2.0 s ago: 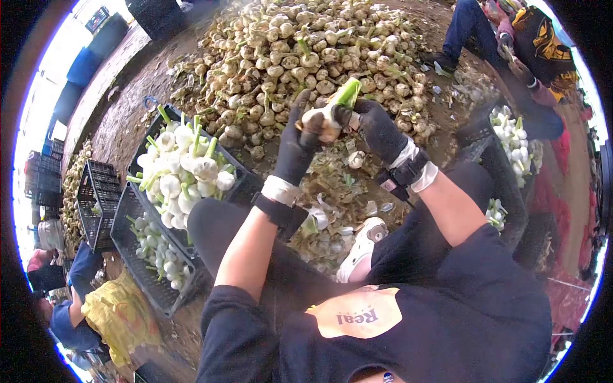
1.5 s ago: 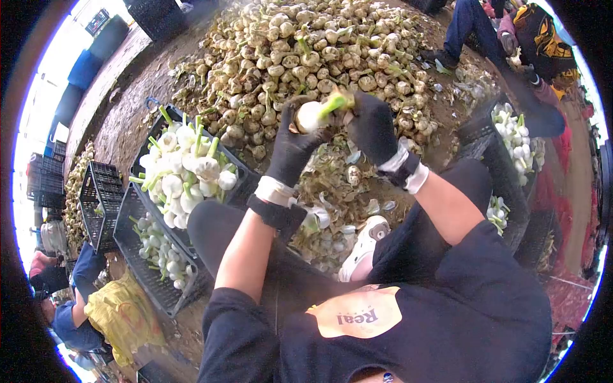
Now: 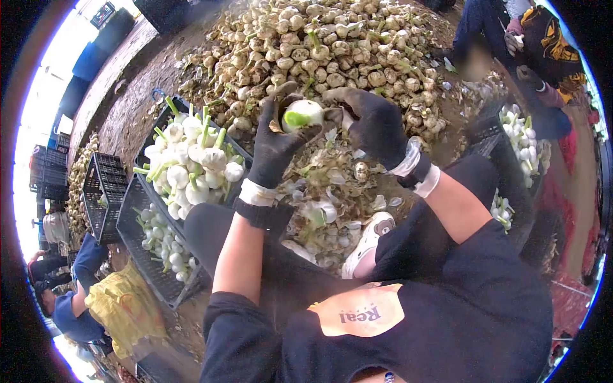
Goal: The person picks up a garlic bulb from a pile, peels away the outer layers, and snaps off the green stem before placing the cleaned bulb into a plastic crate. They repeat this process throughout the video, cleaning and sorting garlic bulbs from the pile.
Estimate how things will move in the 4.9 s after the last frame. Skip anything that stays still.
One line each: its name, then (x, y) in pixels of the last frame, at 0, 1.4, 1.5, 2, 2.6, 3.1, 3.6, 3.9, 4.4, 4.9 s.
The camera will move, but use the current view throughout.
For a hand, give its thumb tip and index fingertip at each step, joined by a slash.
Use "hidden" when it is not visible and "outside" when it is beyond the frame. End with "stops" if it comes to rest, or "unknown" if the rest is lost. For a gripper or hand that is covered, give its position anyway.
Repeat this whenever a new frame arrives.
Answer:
garlic bulb with green stem: (303, 115) (277, 108) (278, 107) (168, 132) hidden hidden hidden hidden hidden hidden
small garlic bulb with green stem: hidden hidden hidden hidden hidden hidden hidden (277, 94) (251, 98) (271, 105)
left hand: (311, 127)/(289, 92) (252, 103)/(275, 96) (267, 104)/(271, 102) (182, 137)/(152, 129) (206, 120)/(192, 100) (223, 117)/(210, 101) (226, 118)/(215, 104) (233, 116)/(222, 103) (250, 113)/(231, 94) (277, 118)/(247, 95)
right hand: (330, 117)/(326, 100) (300, 129)/(299, 116) (294, 122)/(293, 114) (323, 126)/(323, 119) (277, 90)/(279, 84) (274, 96)/(270, 76) (280, 97)/(282, 93) (270, 94)/(265, 87) (275, 91)/(271, 81) (281, 98)/(277, 103)

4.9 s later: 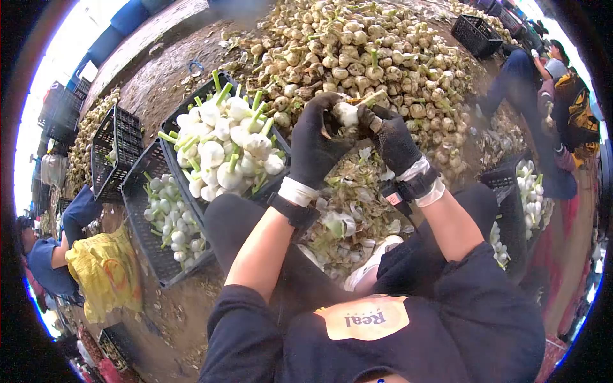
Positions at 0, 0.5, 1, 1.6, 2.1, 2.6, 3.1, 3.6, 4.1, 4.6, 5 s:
small garlic bulb with green stem: (348, 113) (352, 114) (350, 113) (336, 135) (294, 120) hidden hidden hidden hidden hidden hidden
large garlic bulb with thick green stem: (385, 193) (385, 193) (385, 193) (385, 193) (385, 193) (385, 193) (379, 155) (364, 143) (356, 127) (344, 127) (354, 139)
left hand: (352, 127)/(333, 97) (351, 121)/(336, 96) (372, 128)/(336, 92) (337, 130)/(336, 109) (276, 98)/(287, 90) (150, 134)/(167, 114) (319, 126)/(321, 118) (367, 158)/(355, 116) (358, 136)/(341, 109) (359, 138)/(345, 117) (358, 162)/(351, 121)
right hand: (358, 110)/(347, 113) (360, 112)/(352, 110) (360, 122)/(361, 114) (361, 133)/(363, 128) (329, 154)/(325, 149) (390, 188)/(394, 178) (372, 161)/(372, 141) (362, 140)/(359, 131) (366, 134)/(362, 126) (366, 125)/(371, 120) (385, 139)/(374, 120)

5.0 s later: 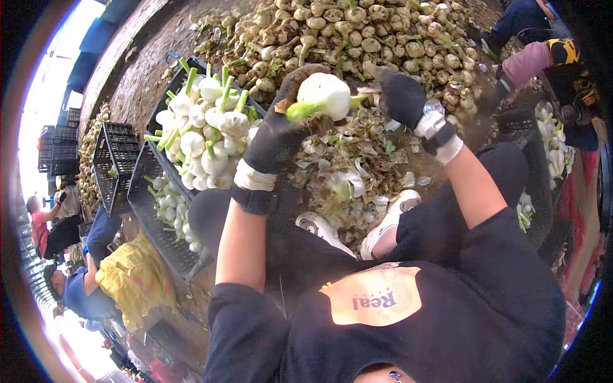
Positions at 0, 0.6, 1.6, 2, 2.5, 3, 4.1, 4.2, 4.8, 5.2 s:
large garlic bulb with thick green stem: (323, 97) (312, 92) (296, 88) (149, 130) (164, 132) stops
garlic bulb with green stem: hidden hidden hidden hidden hidden hidden (286, 45) (290, 46) (294, 65) (304, 63)
left hand: (334, 124)/(319, 74) (328, 100)/(314, 71) (281, 76)/(285, 56) (122, 129)/(133, 129) (145, 110)/(135, 109) (121, 128)/(107, 123) (292, 61)/(264, 34) (298, 61)/(269, 31) (280, 62)/(283, 42) (326, 63)/(293, 45)
right hand: (375, 85)/(358, 66) (341, 92)/(340, 82) (311, 126)/(307, 124) (301, 106)/(299, 101) (198, 84)/(191, 84) (114, 91)/(116, 97) (289, 34)/(286, 38) (296, 36)/(292, 44) (315, 52)/(309, 39) (317, 63)/(320, 51)

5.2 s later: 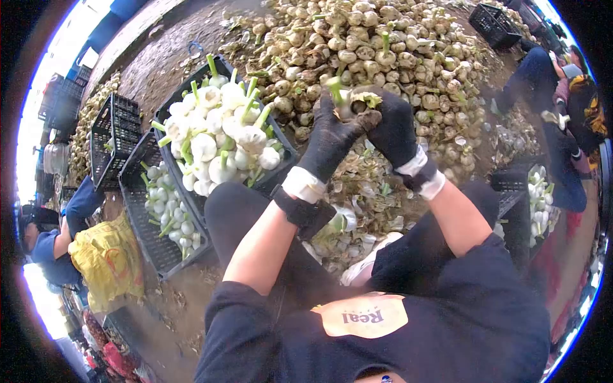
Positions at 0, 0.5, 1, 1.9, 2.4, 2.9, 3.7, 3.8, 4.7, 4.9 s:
garlic bulb with green stem: (339, 103) (314, 103) (280, 93) hidden hidden hidden hidden hidden hidden hidden
garlic bulb with slender green stem: hidden hidden hidden (333, 79) (351, 92) (347, 98) (335, 107) (342, 116) (335, 108) (324, 106)
left hand: (361, 110)/(333, 82) (304, 97)/(312, 73) (257, 82)/(274, 67) (300, 99)/(288, 77) (345, 113)/(333, 74) (346, 100)/(339, 84) (350, 119)/(341, 90) (356, 128)/(348, 98) (339, 123)/(339, 96) (325, 116)/(314, 92)
right hand: (351, 106)/(356, 96) (353, 163)/(337, 150) (338, 119)/(326, 119) (325, 66)/(328, 58) (355, 92)/(346, 91) (362, 96)/(356, 97) (373, 104)/(365, 96) (385, 91)/(378, 83) (349, 112)/(349, 108) (342, 150)/(331, 142)

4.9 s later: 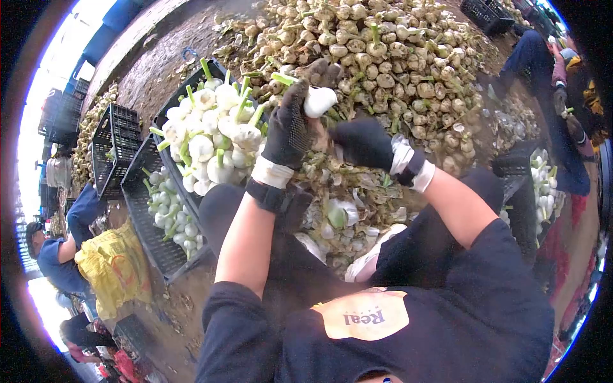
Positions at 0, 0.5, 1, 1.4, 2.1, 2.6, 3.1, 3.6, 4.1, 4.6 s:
garlic bulb with slender green stem: (319, 101) (142, 121) (188, 244) stops
garlic bulb with pale green stem: hidden hidden hidden (332, 100) (334, 100) (329, 90) (344, 88) (342, 91) (336, 102) (333, 101)
left hand: (314, 106)/(303, 85) (125, 139)/(138, 100) (196, 82)/(209, 59) (301, 106)/(295, 82) (338, 113)/(323, 79) (316, 89)/(321, 80) (349, 99)/(334, 70) (339, 92)/(342, 85) (304, 79)/(347, 97) (351, 109)/(335, 93)
right hand: (336, 141)/(324, 134) (350, 108)/(350, 103) (338, 126)/(344, 122) (344, 89)/(340, 79) (347, 91)/(342, 88) (355, 88)/(349, 82) (356, 89)/(349, 91) (352, 89)/(346, 88) (360, 98)/(358, 87) (360, 100)/(356, 89)

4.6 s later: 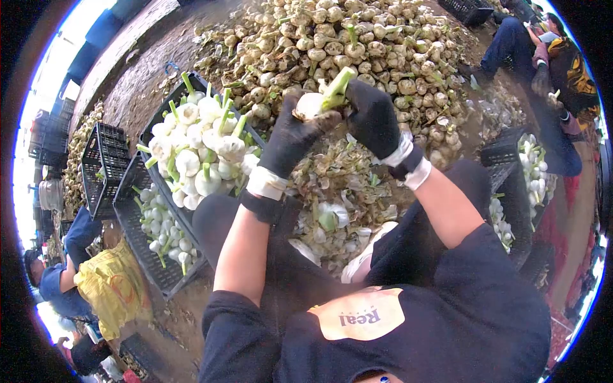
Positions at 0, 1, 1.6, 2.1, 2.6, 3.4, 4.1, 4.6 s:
garlic bulb with pale green stem: (312, 106) (308, 111) (323, 114) (317, 112) (313, 111) (332, 137) (319, 121) (325, 105)
left hand: (330, 113)/(313, 98) (320, 125)/(302, 101) (327, 132)/(311, 98) (334, 125)/(306, 94) (327, 118)/(303, 90) (326, 151)/(323, 95) (323, 144)/(305, 75) (334, 123)/(314, 82)
right hand: (339, 103)/(334, 92) (331, 110)/(331, 95) (343, 98)/(339, 81) (337, 99)/(334, 84) (328, 104)/(324, 95) (348, 80)/(350, 69) (340, 114)/(334, 97) (345, 94)/(345, 93)

